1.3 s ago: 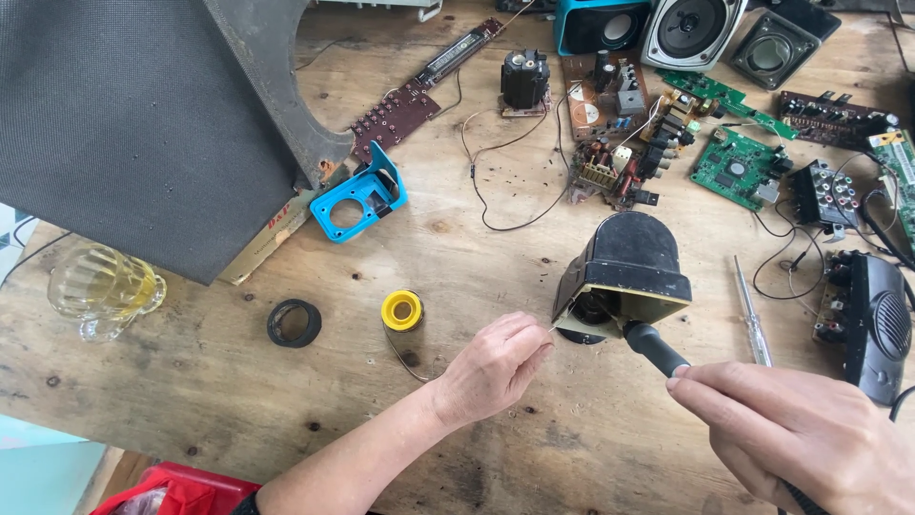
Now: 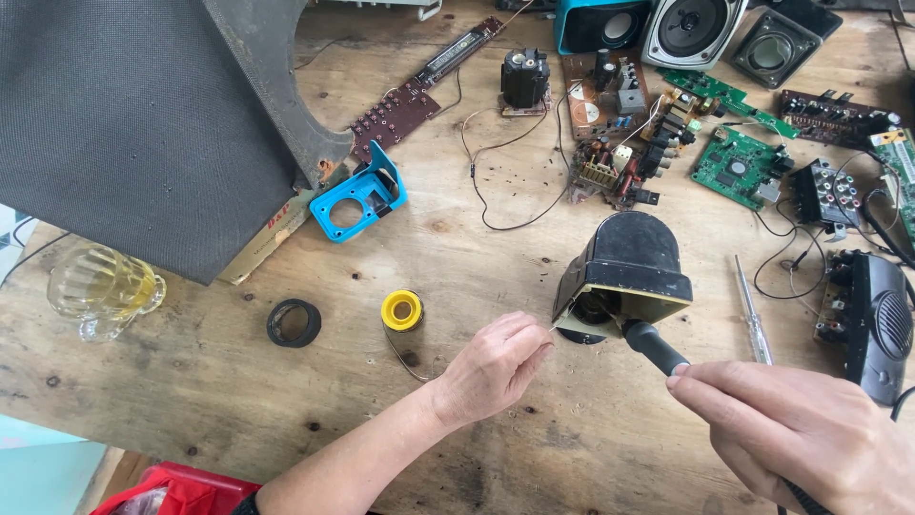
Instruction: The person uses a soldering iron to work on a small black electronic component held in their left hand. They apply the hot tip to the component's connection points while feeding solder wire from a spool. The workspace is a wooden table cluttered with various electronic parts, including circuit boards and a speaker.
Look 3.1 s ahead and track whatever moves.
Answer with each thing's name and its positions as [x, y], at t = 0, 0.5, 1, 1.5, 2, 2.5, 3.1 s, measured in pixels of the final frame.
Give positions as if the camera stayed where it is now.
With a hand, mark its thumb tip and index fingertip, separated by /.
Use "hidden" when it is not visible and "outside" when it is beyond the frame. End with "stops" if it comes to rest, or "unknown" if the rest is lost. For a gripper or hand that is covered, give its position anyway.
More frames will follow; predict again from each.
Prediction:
soldering iron with dark grey grip: [659, 351] [660, 350] [654, 355] [615, 384] [635, 368] stops
right hand: [739, 426]/[683, 385] [742, 433]/[684, 383] [717, 429]/[673, 391] [619, 439]/[617, 440] [660, 437]/[633, 412] [667, 438]/[640, 412] [669, 440]/[642, 417]

